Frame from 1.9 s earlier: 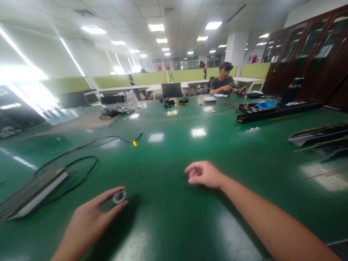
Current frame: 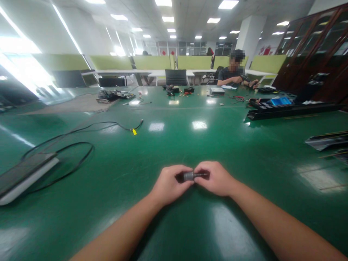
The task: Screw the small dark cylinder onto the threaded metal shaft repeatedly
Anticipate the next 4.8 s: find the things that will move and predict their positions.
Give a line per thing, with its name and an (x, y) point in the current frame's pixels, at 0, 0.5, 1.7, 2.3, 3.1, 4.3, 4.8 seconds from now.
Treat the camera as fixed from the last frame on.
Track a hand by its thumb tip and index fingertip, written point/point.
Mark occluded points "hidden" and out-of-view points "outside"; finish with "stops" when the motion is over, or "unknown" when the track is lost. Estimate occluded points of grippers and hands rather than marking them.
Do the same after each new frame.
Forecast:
left hand: (192, 181)/(194, 174) (193, 182)/(193, 175) (192, 182)/(193, 173) (191, 181)/(192, 173) (189, 180)/(190, 171) (188, 178)/(189, 169) (187, 177)/(188, 168)
right hand: (198, 180)/(194, 178) (196, 180)/(194, 179) (196, 180)/(195, 179) (197, 179)/(197, 177) (198, 177)/(198, 175) (200, 175)/(199, 174) (201, 174)/(201, 173)

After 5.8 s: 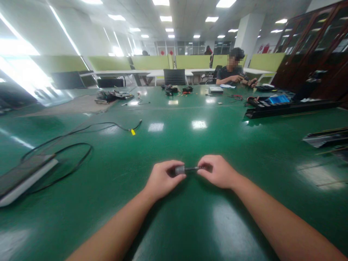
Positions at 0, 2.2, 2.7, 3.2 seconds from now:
right hand: (200, 172)/(199, 171) (191, 177)/(191, 175) (192, 177)/(191, 175) (190, 192)/(186, 183)

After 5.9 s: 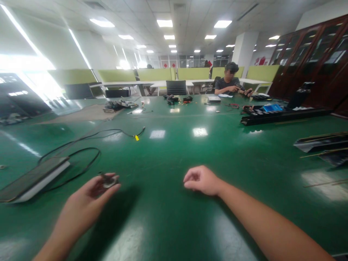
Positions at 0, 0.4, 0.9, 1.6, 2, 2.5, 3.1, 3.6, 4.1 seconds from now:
small metal cylinder with threaded shaft: hidden (181, 163) (184, 174) stops
right hand: (183, 190)/(184, 186) (196, 167)/(200, 165) (196, 178)/(191, 173) (193, 177)/(189, 174) (191, 177)/(190, 176) (192, 176)/(190, 175) stops

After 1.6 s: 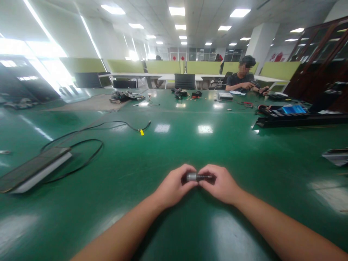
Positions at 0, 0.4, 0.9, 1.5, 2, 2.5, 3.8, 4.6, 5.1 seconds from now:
small metal cylinder with threaded shaft: (193, 177) (193, 178) (193, 178) (193, 178) (194, 177) (193, 176) (191, 172) (189, 171) (188, 170)
left hand: (197, 183)/(197, 175) (198, 184)/(197, 177) (197, 184)/(196, 176) (197, 183)/(196, 176) (197, 183)/(196, 176) (196, 182)/(196, 175) (194, 177)/(193, 169) (193, 175)/(192, 168) (191, 175)/(191, 167)
right hand: (202, 182)/(198, 179) (200, 183)/(199, 181) (201, 181)/(199, 180) (201, 182)/(200, 180) (201, 181)/(202, 180) (201, 180)/(202, 180) (203, 175)/(205, 174) (204, 172)/(207, 173) (205, 172)/(206, 173)

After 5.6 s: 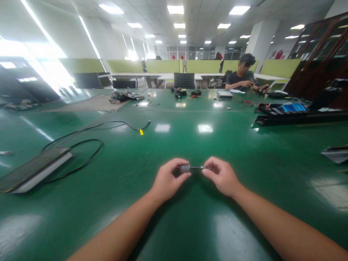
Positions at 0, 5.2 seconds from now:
right hand: (203, 170)/(205, 171) (200, 201)/(188, 190)

